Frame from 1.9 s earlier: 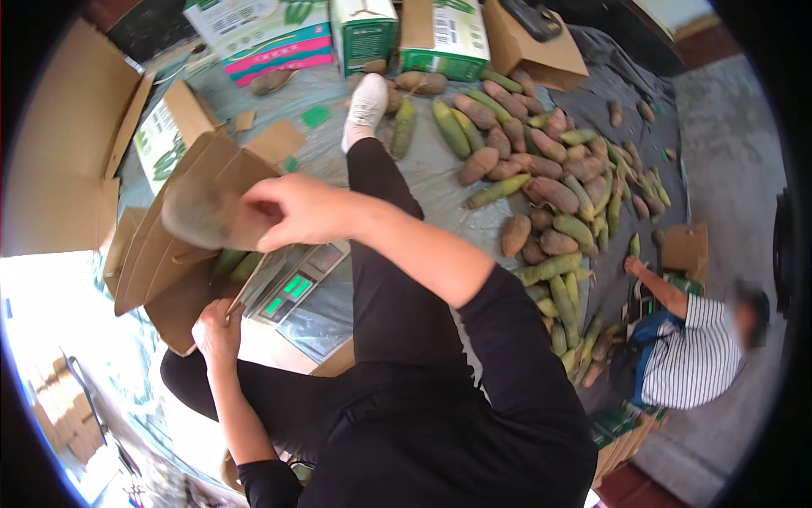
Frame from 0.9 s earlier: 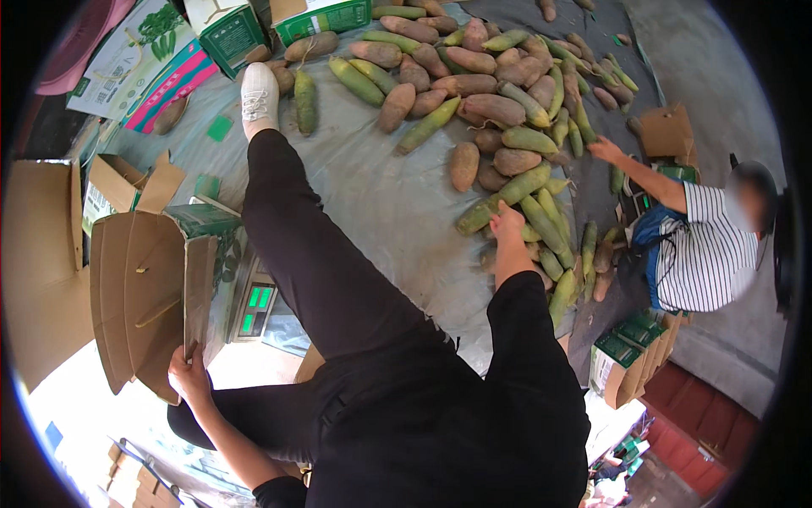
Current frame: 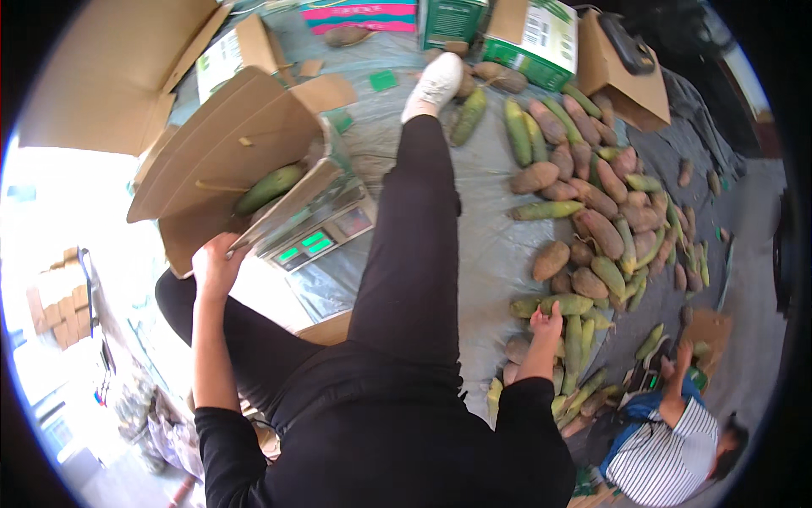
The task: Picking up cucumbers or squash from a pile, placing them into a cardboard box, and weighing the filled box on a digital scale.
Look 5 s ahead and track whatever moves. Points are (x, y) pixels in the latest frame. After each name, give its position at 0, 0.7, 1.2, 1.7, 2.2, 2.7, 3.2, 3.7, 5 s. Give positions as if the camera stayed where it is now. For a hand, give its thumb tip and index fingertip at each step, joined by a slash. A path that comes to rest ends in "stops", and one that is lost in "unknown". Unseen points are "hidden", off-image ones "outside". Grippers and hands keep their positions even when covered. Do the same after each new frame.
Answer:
open cardboard radish box with tall flap: (247, 178) (238, 178) (241, 172) (246, 174) (254, 180) (260, 184) (248, 180) (236, 178) (234, 194)
long thick green radish: (552, 306) (502, 162) (243, 186) (254, 202) stops
green radish with thin root: (468, 116) (468, 116) (468, 116) (468, 116) (468, 116) (473, 119) (484, 144) (498, 179) (292, 179)
left hand: (246, 248)/(240, 242) (253, 247)/(247, 245) (252, 246)/(245, 246) (249, 249)/(247, 245) (245, 260)/(243, 252) (244, 266)/(245, 251) (251, 254)/(248, 251) (252, 247)/(246, 244) (244, 246)/(233, 232)
right hand: (557, 301)/(549, 303) (509, 234)/(516, 197) (306, 154)/(305, 114) (490, 164)/(495, 161) (468, 147)/(487, 143) (463, 142)/(489, 140) (483, 227)/(486, 225) (501, 216)/(502, 210) (495, 173)/(498, 159)

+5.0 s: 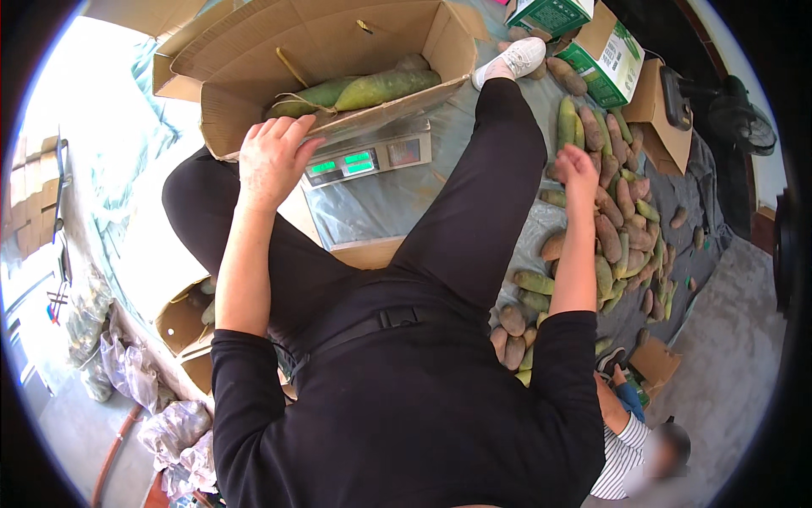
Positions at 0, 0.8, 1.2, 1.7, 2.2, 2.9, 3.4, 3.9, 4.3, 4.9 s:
slender green radish: (553, 197) (553, 197) (553, 197) (553, 197) (570, 205) (525, 219) (578, 109) (372, 48) (383, 53) (383, 53)
left hand: (319, 139)/(310, 119) (308, 138)/(303, 122) (302, 139)/(296, 129) (298, 144)/(289, 134) (307, 147)/(292, 135) (319, 146)/(304, 134) (324, 142)/(309, 131) (323, 141)/(307, 129) stops
right hand: (561, 156)/(564, 146) (505, 230)/(505, 224) (510, 220)/(513, 216) (543, 200)/(547, 208) (545, 196)/(547, 204) (504, 242)/(508, 243) (567, 162)/(577, 127) (507, 65)/(510, 38) (527, 224)/(526, 223) (493, 265)/(490, 259)

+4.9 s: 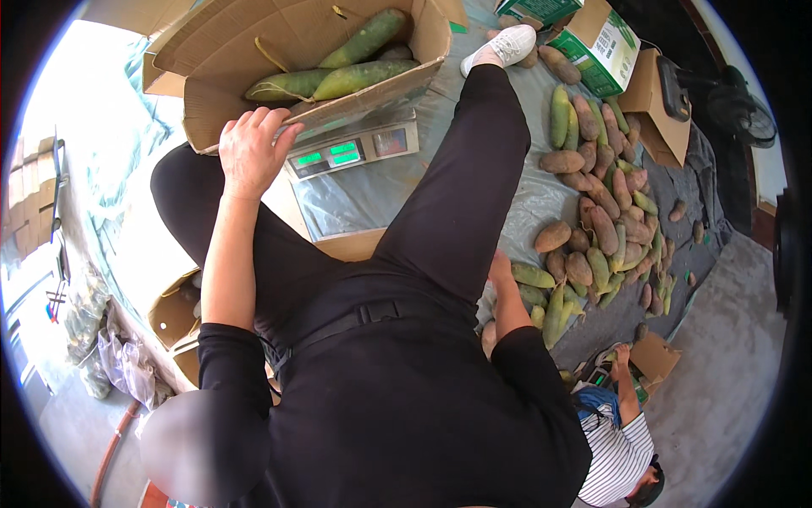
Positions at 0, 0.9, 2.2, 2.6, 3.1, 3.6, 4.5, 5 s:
open cardboard radish box with tall flap: (311, 63) (313, 55) (323, 46) (317, 48) (317, 44) (320, 41) stops
open cardboard box of radishes: (188, 362) (188, 362) (242, 345) (232, 345) (232, 347) (229, 350) (220, 361) (220, 361)
left hand: (300, 125)/(286, 116) (307, 128)/(294, 113) (248, 365)/(243, 383) (253, 364)/(236, 385) (250, 365)/(235, 382) (247, 363)/(232, 381) (220, 325)/(211, 332) (212, 317)/(220, 320)
right hand: (485, 257)/(482, 251) (486, 252)/(480, 254) (468, 19)/outside (427, 39)/(423, 13) (428, 34)/(421, 21) (423, 28)/(416, 21) (440, 33)/(432, 26) (439, 33)/(432, 27)

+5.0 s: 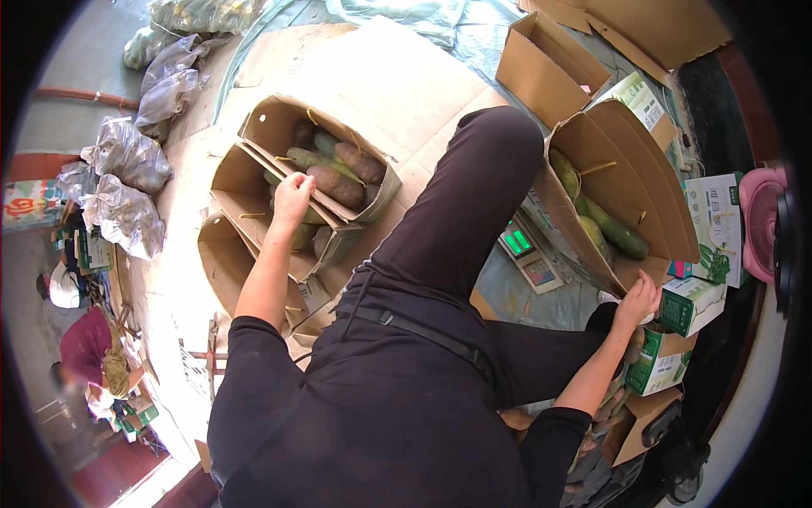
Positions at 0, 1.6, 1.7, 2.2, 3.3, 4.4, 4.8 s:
open cardboard radish box with tall flap: (609, 203) (613, 202) (610, 203) (605, 207) (563, 96) (390, 111) (377, 95)
open cardboard box of radishes: (320, 160) (325, 161) (313, 141) stops
left hand: (313, 179)/(312, 189) (369, 187)/(365, 185) (370, 159)/(370, 157) (558, 121)/(529, 112) (448, 48)/(458, 49) (306, 79)/(298, 83) (390, 132)/(385, 110)
right hand: (641, 280)/(642, 271) (637, 281)/(639, 274) (640, 287)/(647, 279) (648, 283)/(649, 299) (653, 155)/(651, 160) (500, 135)/(502, 146) (543, 219)/(540, 224)

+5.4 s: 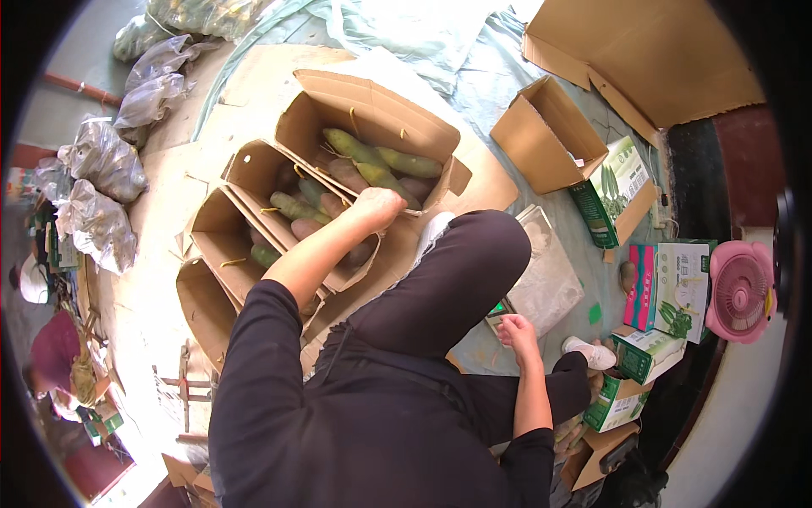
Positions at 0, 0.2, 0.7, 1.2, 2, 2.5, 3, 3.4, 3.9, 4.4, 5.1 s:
open cardboard radish box with tall flap: (370, 146) (370, 145) (371, 152) (371, 149) (366, 156) (365, 154) (356, 154) (348, 143) (332, 135) (319, 127) (308, 129)
left hand: (393, 214)/(396, 212) (386, 216)/(390, 214) (383, 227)/(377, 221) (297, 128)/(291, 116) (284, 135)/(281, 131) (411, 225)/(407, 218) (390, 225)/(384, 218) (383, 216)/(372, 210) (363, 205)/(355, 196) (346, 202)/(339, 194) (340, 199)/(332, 190)
right hand: (505, 317)/(501, 319) (508, 319)/(504, 321) (502, 318)/(500, 320) (505, 320)/(503, 322) (504, 324)/(501, 324) (496, 321)/(494, 320) (491, 314)/(488, 314) (541, 314)/(537, 309) (622, 365)/(623, 364) (635, 364)/(646, 367) (608, 366)/(629, 372)

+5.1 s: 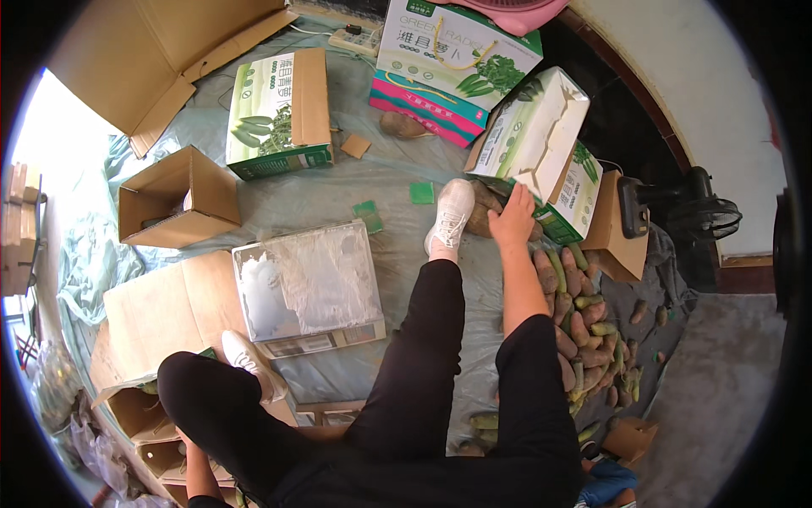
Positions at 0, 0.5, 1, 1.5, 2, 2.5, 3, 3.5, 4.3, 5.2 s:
open cardboard radish box with tall flap: (137, 409) (136, 405) (136, 406) (136, 406) (135, 409) (135, 408) (141, 401) (135, 395) (145, 400) (151, 400)
green and white printed radish box: (530, 133) (544, 170) (542, 161) (543, 162) (543, 165) (546, 170) (560, 245) (523, 306) (518, 292) (420, 173)
left hand: (194, 408)/(188, 407) (191, 406)/(191, 407) (189, 408)/(188, 411) (190, 409)/(190, 410) (190, 407)/(186, 406) (189, 409)/(184, 405) (192, 397)/(189, 399) (189, 392)/(184, 391) (195, 394)/(195, 397) (201, 390)/(200, 392)
right hand: (492, 212)/(520, 184) (474, 273)/(478, 255) (543, 196)/(557, 184) (478, 244)/(497, 222) (598, 162)/(617, 152) (598, 211)/(621, 210) (535, 343)/(550, 340) (545, 365)/(554, 360) (529, 340)/(531, 331) (482, 319)/(487, 306)

